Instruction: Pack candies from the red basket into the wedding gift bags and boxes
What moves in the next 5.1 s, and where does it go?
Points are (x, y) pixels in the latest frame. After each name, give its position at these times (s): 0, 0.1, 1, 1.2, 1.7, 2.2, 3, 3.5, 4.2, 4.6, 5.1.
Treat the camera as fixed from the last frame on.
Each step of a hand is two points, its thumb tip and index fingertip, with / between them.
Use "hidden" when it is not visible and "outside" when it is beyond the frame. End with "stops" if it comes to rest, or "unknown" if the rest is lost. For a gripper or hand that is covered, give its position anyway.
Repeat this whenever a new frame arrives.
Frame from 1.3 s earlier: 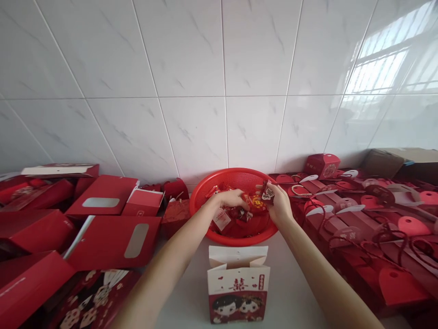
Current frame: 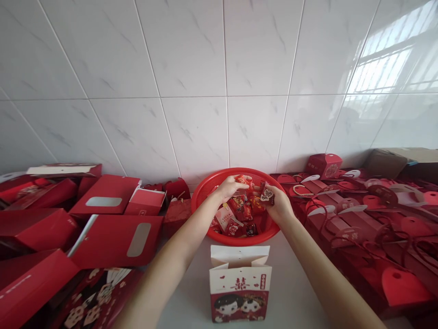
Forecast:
gift bag with cartoon wedding couple: (240, 289) (240, 289) (240, 289) (240, 289) (240, 289) (240, 289) (240, 289) outside outside (226, 290) (226, 284)
handful of red and orange wrapped candies: (264, 195) (264, 195) (262, 195) (262, 195) (262, 195) (260, 196) (264, 204) (259, 210) (242, 272) (244, 265) (248, 254)
left hand: (253, 188)/(252, 180) (254, 186)/(252, 181) (248, 212)/(246, 212) (247, 226)/(245, 220) (237, 242)/(239, 231) (249, 181)/(248, 183) (231, 233)/(231, 232) outside/(235, 311) (211, 315)/(236, 284) (216, 302)/(240, 279) (212, 306)/(238, 273)
right hand: (262, 185)/(264, 184) (263, 186)/(264, 184) (259, 184)/(264, 185) (258, 185)/(264, 186) (258, 186)/(264, 186) (256, 188)/(261, 188) (252, 209)/(260, 206) (244, 216)/(247, 207) (235, 272)/(221, 280) (229, 278)/(230, 267) (226, 267)/(235, 266)

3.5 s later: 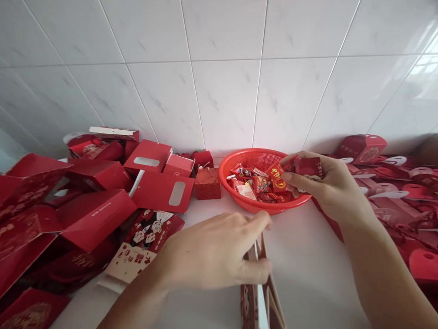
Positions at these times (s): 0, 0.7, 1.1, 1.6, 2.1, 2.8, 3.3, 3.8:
gift bag with cartoon wedding couple: (260, 292) (267, 278) (247, 239) (248, 235) (253, 240) (253, 251) (265, 241) (263, 234)
handful of red and orange wrapped candies: (296, 171) (273, 219) (277, 214) (282, 206) hidden hidden hidden hidden
small red and white candy packet: hidden hidden hidden hidden hidden (230, 219) (225, 187) hidden
left hand: (267, 263)/(264, 246) (243, 246)/(263, 231) (247, 239)/(267, 227) (243, 241)/(265, 223) (246, 243)/(262, 228) (229, 224)/(223, 220) (237, 198)/(233, 198) (274, 202)/(285, 197)
right hand: (280, 175)/(281, 169) (267, 219)/(254, 223) (262, 222)/(264, 214) (260, 213)/(268, 213) (251, 227)/(254, 219) (266, 217)/(277, 226) (280, 206)/(296, 218) (284, 205)/(287, 210)

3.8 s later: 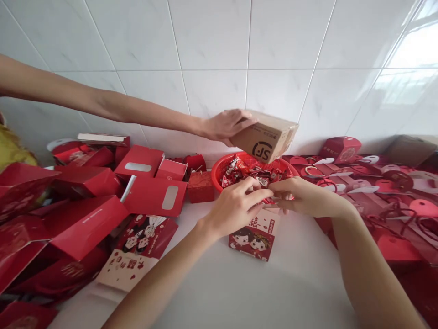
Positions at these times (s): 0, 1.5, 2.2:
gift bag with cartoon wedding couple: (255, 233) (252, 227) (257, 223)
left hand: (262, 200)/(272, 195) (237, 208)/(238, 211) (246, 205)/(247, 208)

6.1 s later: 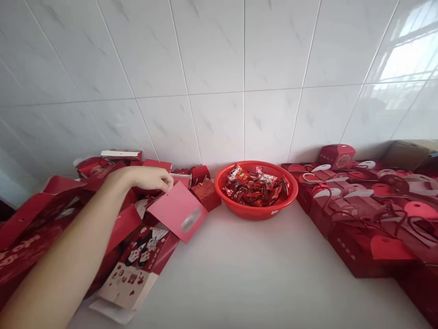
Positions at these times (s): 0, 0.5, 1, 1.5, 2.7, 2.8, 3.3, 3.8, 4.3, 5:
red gift bag with oval window: (178, 211) (237, 233) (236, 226) (233, 248) (233, 254) stops
handful of dark red patterned candy packets: hidden hidden hidden hidden hidden hidden hidden hidden (269, 167) (258, 176)
left hand: (172, 197)/(162, 195) (237, 220)/(239, 228) (240, 213)/(247, 206) (235, 216)/(223, 221) (241, 212)/(250, 197) (241, 212)/(248, 198) (244, 209)/(243, 207) (246, 204)/(245, 205) (250, 179)/(250, 182) (249, 174)/(257, 183)

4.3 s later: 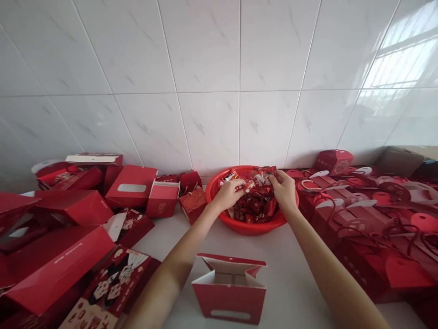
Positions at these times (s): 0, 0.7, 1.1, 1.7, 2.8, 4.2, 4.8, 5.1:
handful of dark red patterned candy packets: (268, 175) (257, 186) (264, 186) (263, 185) (262, 183) (262, 183) (260, 185) (256, 183)
left hand: (248, 189)/(248, 192) (247, 183)/(255, 193) (247, 195)/(252, 194) (245, 225)/(257, 213) (245, 185)/(247, 175) (253, 196)/(250, 204) (246, 184)/(247, 182) (247, 186)/(246, 175)
right hand: (269, 175)/(268, 177) (250, 182)/(253, 179) (262, 175)/(267, 176) (260, 176)/(263, 178) (259, 175)/(259, 177) (260, 177)/(262, 174) (259, 176)/(260, 176) (258, 177)/(257, 176)

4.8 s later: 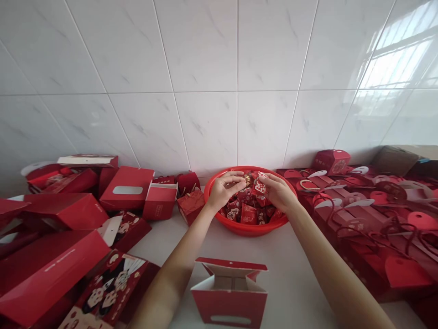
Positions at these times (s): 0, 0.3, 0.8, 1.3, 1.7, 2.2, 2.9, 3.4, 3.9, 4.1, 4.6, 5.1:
red gift bag with oval window: (230, 296) (230, 296) (230, 296) (230, 296) (230, 296) (230, 296) (239, 248) (243, 255) stops
handful of dark red patterned candy packets: (259, 185) (255, 183) (252, 180) (253, 177) (251, 181) (262, 172) (266, 171) (263, 204) (250, 213) (247, 214) (253, 208) (254, 206)
left hand: (245, 184)/(246, 182) (246, 186)/(245, 174) (240, 175)/(238, 172) (239, 174)/(237, 169) (239, 178)/(239, 168) (225, 272)/(220, 264) (225, 228)/(238, 225) (241, 247)/(243, 214) (240, 247)/(237, 213) (239, 246)/(241, 212) (238, 246)/(242, 217) (238, 244)/(244, 220)
right hand: (258, 176)/(258, 176) (257, 177)/(256, 176) (255, 175)/(256, 172) (256, 175)/(257, 171) (254, 178)/(253, 172) (264, 171)/(265, 164) (273, 169)/(273, 161) (270, 203)/(263, 190) (256, 211)/(245, 196) (252, 212)/(241, 199) (249, 212)/(238, 200) (249, 212)/(238, 206)

